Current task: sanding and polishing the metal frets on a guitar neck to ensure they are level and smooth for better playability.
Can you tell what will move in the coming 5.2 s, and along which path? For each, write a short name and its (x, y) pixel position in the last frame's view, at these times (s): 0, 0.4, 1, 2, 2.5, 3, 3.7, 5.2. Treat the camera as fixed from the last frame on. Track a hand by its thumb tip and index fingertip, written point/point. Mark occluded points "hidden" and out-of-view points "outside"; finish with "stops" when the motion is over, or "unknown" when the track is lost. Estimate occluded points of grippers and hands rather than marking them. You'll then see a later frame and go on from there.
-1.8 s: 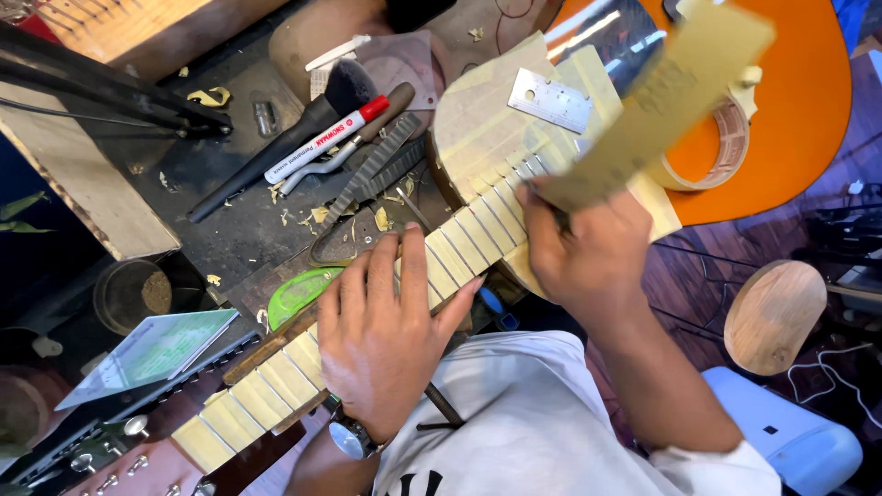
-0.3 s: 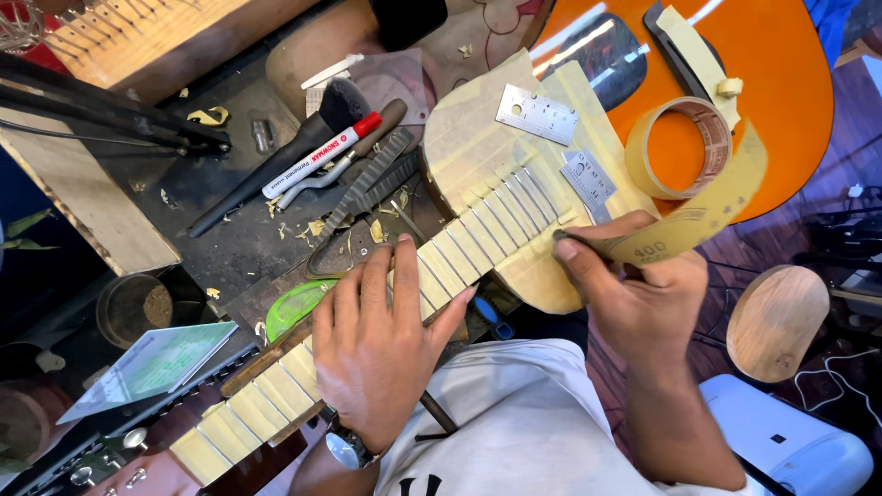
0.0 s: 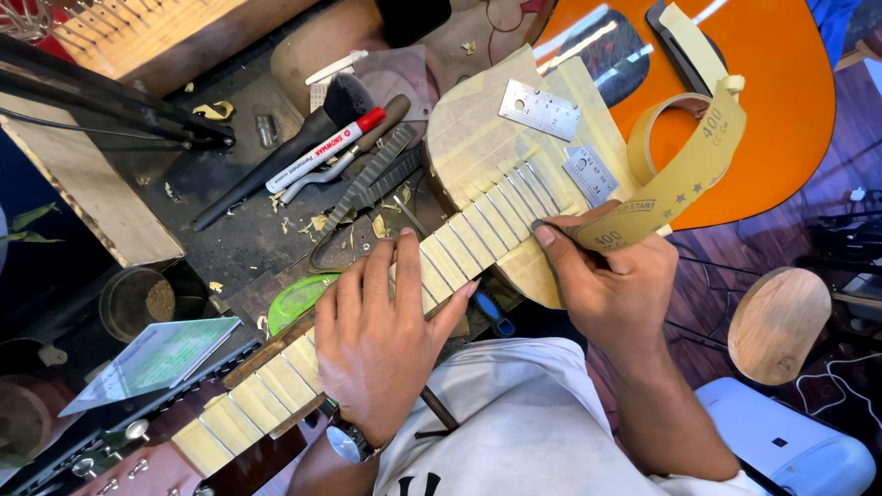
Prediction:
yellow 400-grit sandpaper strip: (682, 182) (610, 88) (573, 73) (621, 123) (631, 147) (710, 210) (686, 182) (571, 86)
right hand: (546, 228)/(549, 225) (516, 179)/(523, 186) (513, 177)/(525, 185) (525, 204)/(533, 205) (532, 212)/(537, 211) (578, 228)/(580, 216) (551, 221)/(556, 224) (518, 183)/(534, 197)

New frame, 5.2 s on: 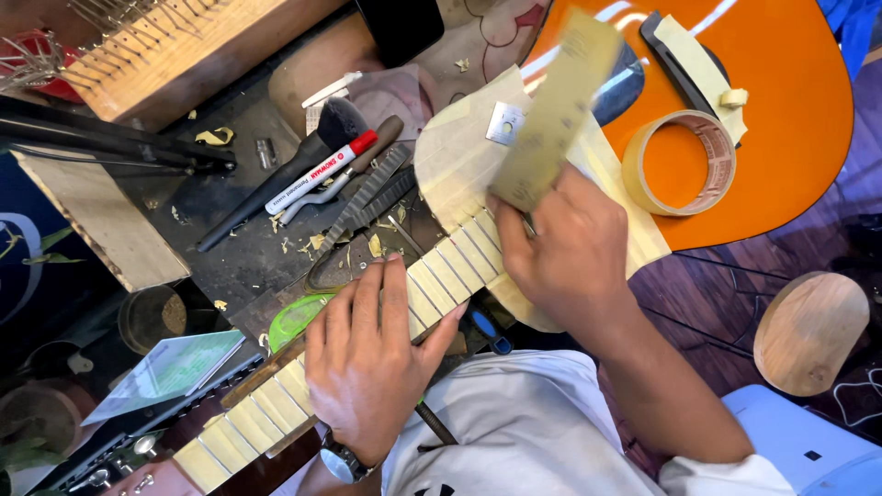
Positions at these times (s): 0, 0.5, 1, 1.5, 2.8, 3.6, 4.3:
yellow 400-grit sandpaper strip: (558, 107) (592, 148) (615, 187) (634, 190) (566, 126) (696, 220) (541, 89)
right hand: (507, 206)/(524, 219) (517, 222)/(524, 219) (529, 241)/(536, 242) (530, 244)/(535, 241) (513, 215)/(525, 219) (559, 255)/(564, 246) (500, 201)/(508, 202)

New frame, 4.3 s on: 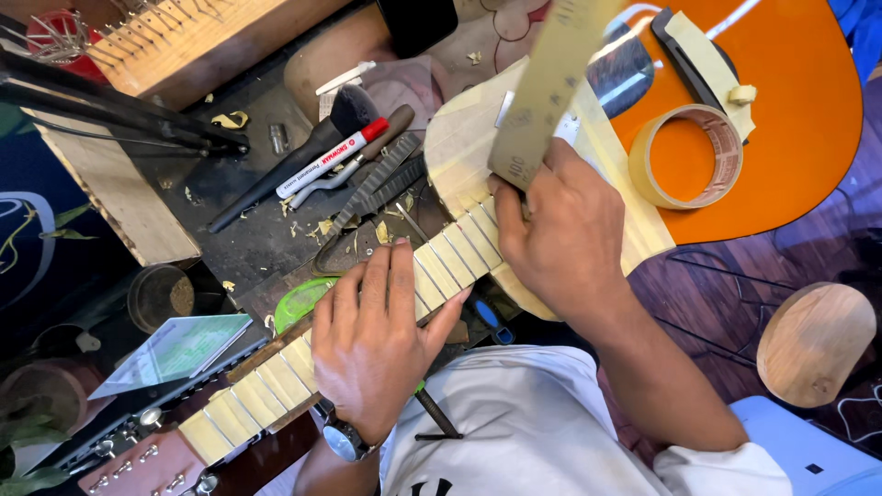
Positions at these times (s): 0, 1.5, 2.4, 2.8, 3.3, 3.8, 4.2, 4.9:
yellow 400-grit sandpaper strip: (551, 80) (710, 207) (666, 176) (627, 144) (630, 135) (705, 202) (659, 128) (571, 65)
right hand: (508, 189)/(516, 191) (578, 238)/(581, 233) (543, 220)/(552, 225) (532, 210)/(545, 214) (534, 211)/(550, 218) (570, 230)/(574, 228) (542, 196)/(568, 221) (526, 175)/(557, 188)

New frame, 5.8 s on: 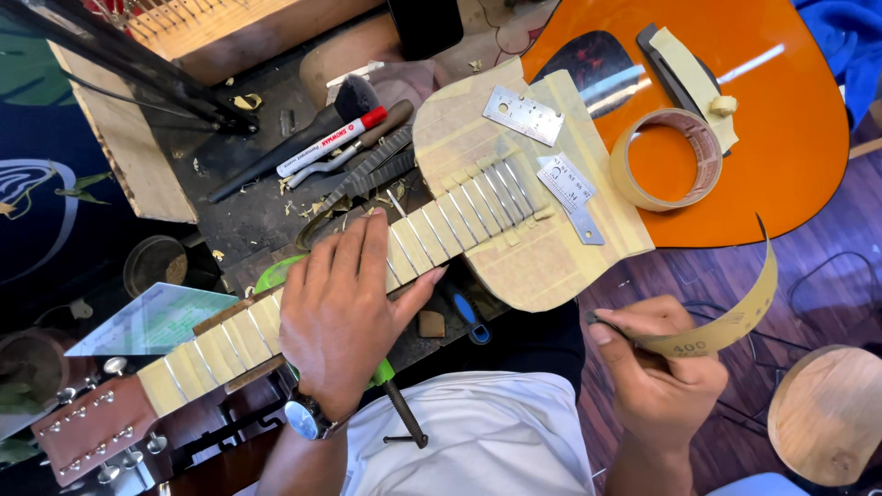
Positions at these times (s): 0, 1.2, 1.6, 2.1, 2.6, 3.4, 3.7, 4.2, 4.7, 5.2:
yellow 400-grit sandpaper strip: (730, 325) (678, 347) (656, 317) (633, 319) (674, 389) (651, 356) (631, 401) (605, 444) (624, 405) (619, 405)
left hand: (444, 267)/(377, 215) (536, 386)/(542, 363) (532, 371)/(534, 355) (526, 382)/(535, 353) (531, 389)/(534, 376) (521, 362)/(526, 353) (523, 369)/(526, 352) (526, 383)/(518, 362) (517, 374)/(526, 357) (520, 377)/(522, 358)
right hand: (592, 323)/(604, 314) (541, 383)/(554, 366) (551, 371)/(559, 348) (538, 371)/(542, 353) (528, 400)/(548, 371) (516, 373)/(557, 337) (510, 373)/(534, 345) (512, 381)/(534, 351) (536, 410)/(553, 384) (516, 376)/(538, 357)

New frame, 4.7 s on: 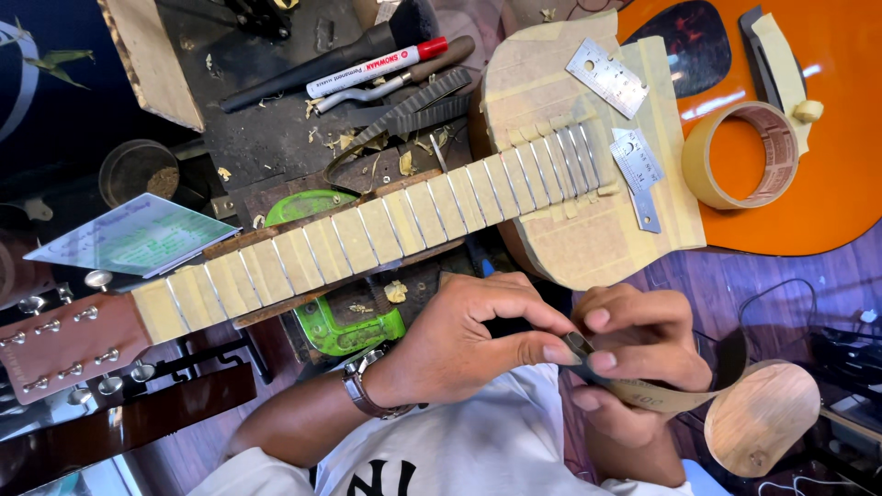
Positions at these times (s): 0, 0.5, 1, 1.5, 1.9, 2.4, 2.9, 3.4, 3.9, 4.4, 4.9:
yellow 400-grit sandpaper strip: (682, 400) (674, 399) (653, 427) (657, 413) (712, 338) (685, 242) (704, 241) (688, 253) (673, 287) (718, 373) (634, 448)
left hand: (568, 352)/(573, 336) (570, 356)/(571, 337) (573, 370)/(566, 344) (576, 365)/(569, 351) (564, 335)/(566, 320) (574, 349)/(585, 328) (574, 353)/(584, 337) (585, 356)/(585, 336) (582, 324)/(577, 323) (594, 382)/(595, 365) (587, 373)/(581, 378)
right hand: (577, 391)/(601, 368) (553, 354)/(586, 339) (548, 368)/(583, 342) (549, 354)/(567, 335) (587, 377)/(596, 341) (593, 402)/(606, 352) (588, 403)/(596, 362) (585, 401)/(595, 354) (588, 363)/(582, 330) (582, 377)/(589, 364) (590, 367)/(593, 357)

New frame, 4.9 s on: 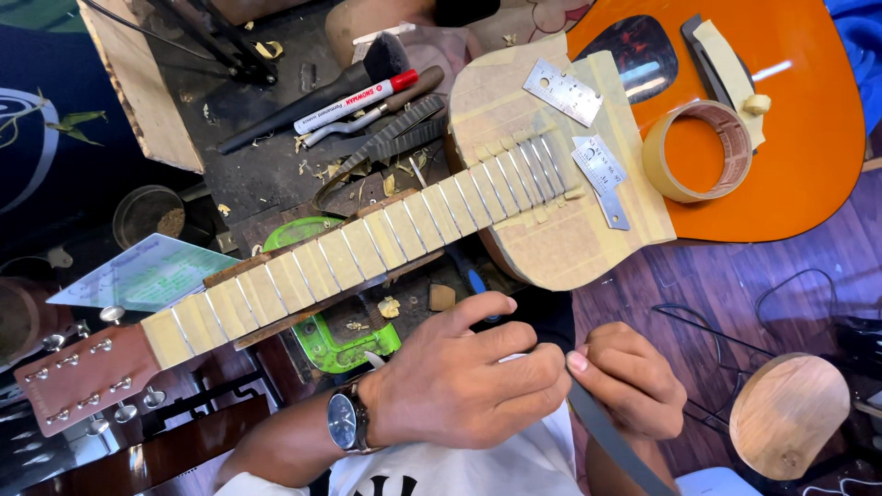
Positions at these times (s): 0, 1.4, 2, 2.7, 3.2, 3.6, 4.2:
yellow 400-grit sandpaper strip: (613, 441) (691, 236) (594, 89) (661, 158) (661, 168) (604, 79) (667, 185)
left hand: (555, 369)/(554, 376) (440, 214)/(417, 177) (447, 220)/(425, 191) (467, 237)/(420, 175) stops
right hand: (573, 368)/(575, 358) (540, 209)/(549, 198) (512, 139)/(522, 147) (519, 166)/(530, 168) (523, 170)/(531, 174) (514, 150)/(526, 161) (524, 175)/(531, 179)

